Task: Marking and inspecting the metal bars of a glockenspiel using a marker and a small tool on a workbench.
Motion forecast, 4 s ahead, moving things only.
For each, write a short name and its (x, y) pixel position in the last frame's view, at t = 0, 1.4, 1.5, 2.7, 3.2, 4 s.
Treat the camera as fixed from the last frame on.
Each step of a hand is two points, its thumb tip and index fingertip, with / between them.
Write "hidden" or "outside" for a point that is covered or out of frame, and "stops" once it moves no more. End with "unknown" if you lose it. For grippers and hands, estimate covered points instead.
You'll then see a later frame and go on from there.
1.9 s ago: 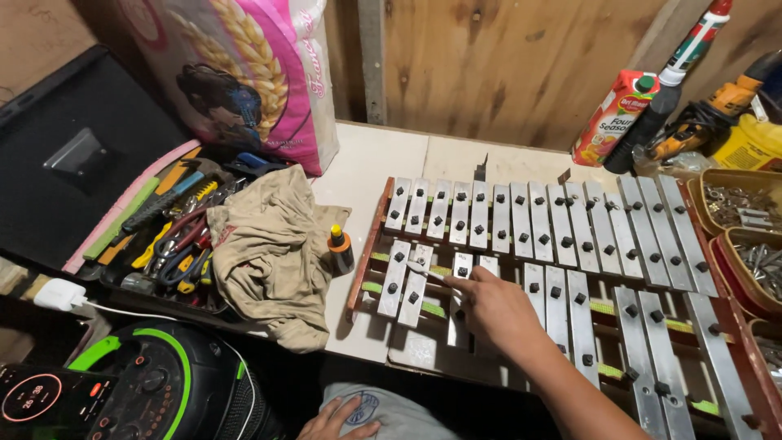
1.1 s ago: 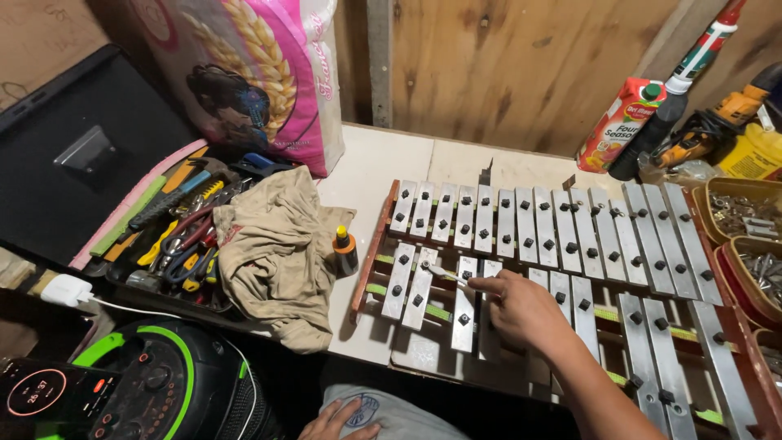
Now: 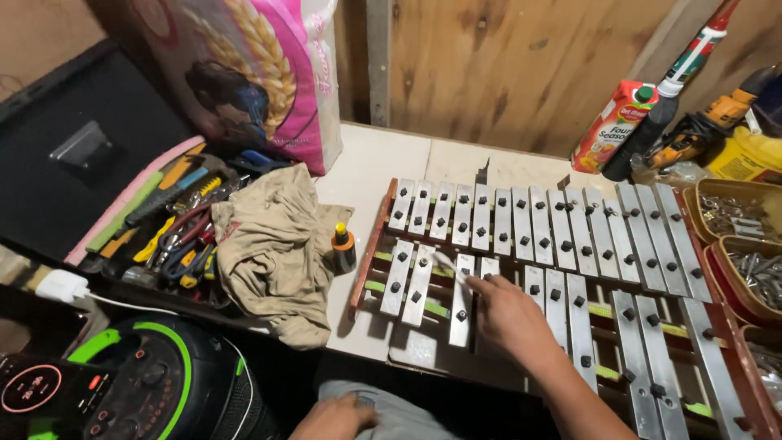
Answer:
white and red toothbrush: (452, 268) (409, 257) (404, 249) (409, 293) (403, 298) (402, 335)
glockenspiel with metal bars: (557, 271) (541, 273) stops
left hand: (374, 436)/(376, 420) (376, 263)/(386, 257) (367, 254)/(383, 249) (376, 320)/(390, 304) (377, 353)/(385, 335) (389, 391)/(390, 354)
right hand: (486, 305)/(469, 277) (747, 384)/(735, 396) (758, 378)/(755, 375) (744, 353)/(738, 357) (745, 352)/(733, 358) (745, 346)/(735, 363)

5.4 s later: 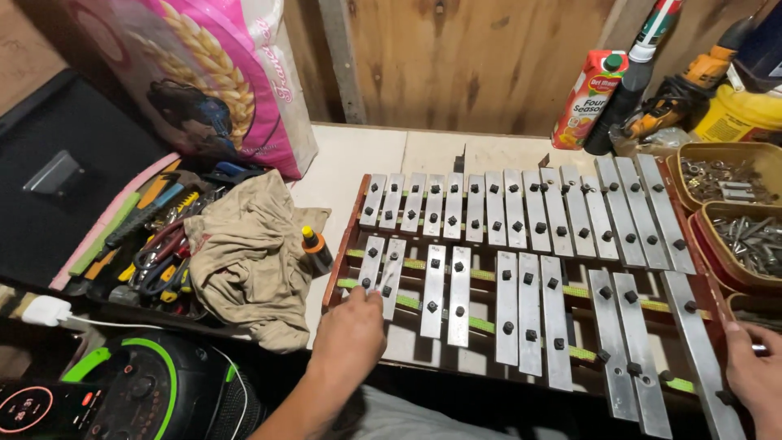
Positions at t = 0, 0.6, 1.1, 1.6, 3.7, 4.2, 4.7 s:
white and red toothbrush: (384, 281) (397, 279) (396, 271) (386, 266) (311, 239) (402, 223) (412, 231)
beige cloth rag: (250, 257) (250, 257) (250, 257) (250, 257) (249, 237) (266, 241) (262, 239)
left hand: (363, 318)/(372, 303) (381, 320)/(384, 302) (388, 305)/(394, 307) (359, 314)/(371, 308) (314, 263)/(307, 261) (417, 243)/(391, 252) (389, 250)/(399, 246)

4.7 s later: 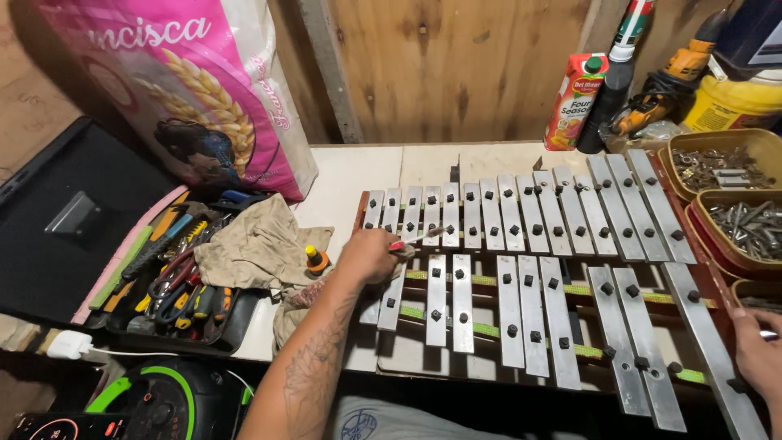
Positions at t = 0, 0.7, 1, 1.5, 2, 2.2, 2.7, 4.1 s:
white and red toothbrush: (413, 240) (402, 263) (432, 274) (410, 283) (418, 285) (411, 276) (411, 296) (376, 310)
left hand: (392, 260)/(402, 256) (375, 276)/(377, 276) (397, 274)/(407, 261) (375, 293)/(390, 295) (398, 299)/(395, 296) (387, 289)/(389, 292) (369, 302)/(388, 292) (359, 309)/(364, 314)

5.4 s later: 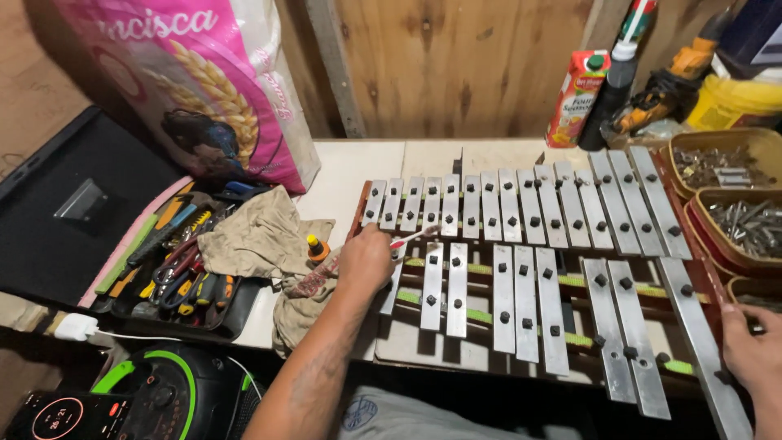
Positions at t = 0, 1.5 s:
white and red toothbrush: (411, 237) (293, 292)
left hand: (375, 253)/(385, 256) (301, 302)/(297, 306)
right hand: (730, 302)/(729, 304) (751, 289)/(745, 305)

